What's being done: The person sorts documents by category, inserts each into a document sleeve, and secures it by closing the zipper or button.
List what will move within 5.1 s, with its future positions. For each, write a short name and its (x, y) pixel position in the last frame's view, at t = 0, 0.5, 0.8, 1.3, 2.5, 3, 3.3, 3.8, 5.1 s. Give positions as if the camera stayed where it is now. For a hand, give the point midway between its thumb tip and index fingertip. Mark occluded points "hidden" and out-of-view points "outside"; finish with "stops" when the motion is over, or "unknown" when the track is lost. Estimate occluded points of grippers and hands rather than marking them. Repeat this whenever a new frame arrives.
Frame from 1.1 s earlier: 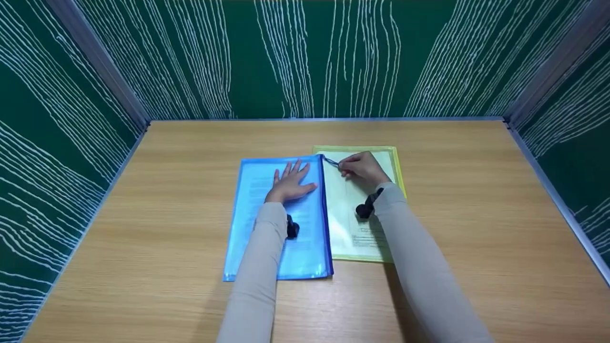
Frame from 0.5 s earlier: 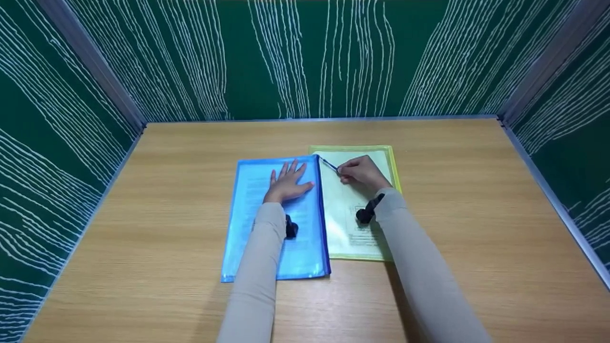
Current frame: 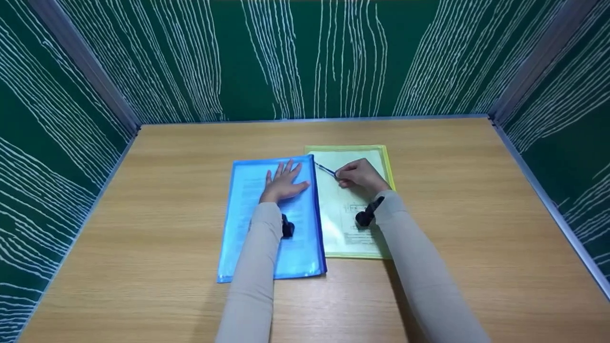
right hand: (348, 174) (349, 176) (350, 178) (353, 183) (351, 192) (352, 196) (352, 198) (349, 203) (356, 234)

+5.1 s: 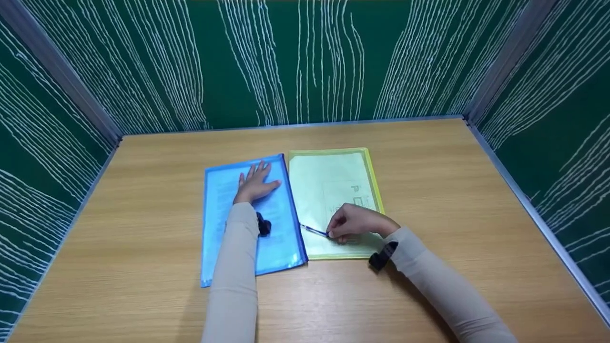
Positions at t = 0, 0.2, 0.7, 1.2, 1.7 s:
right hand: (342, 234) (343, 239) (345, 251) (350, 260) (351, 258)

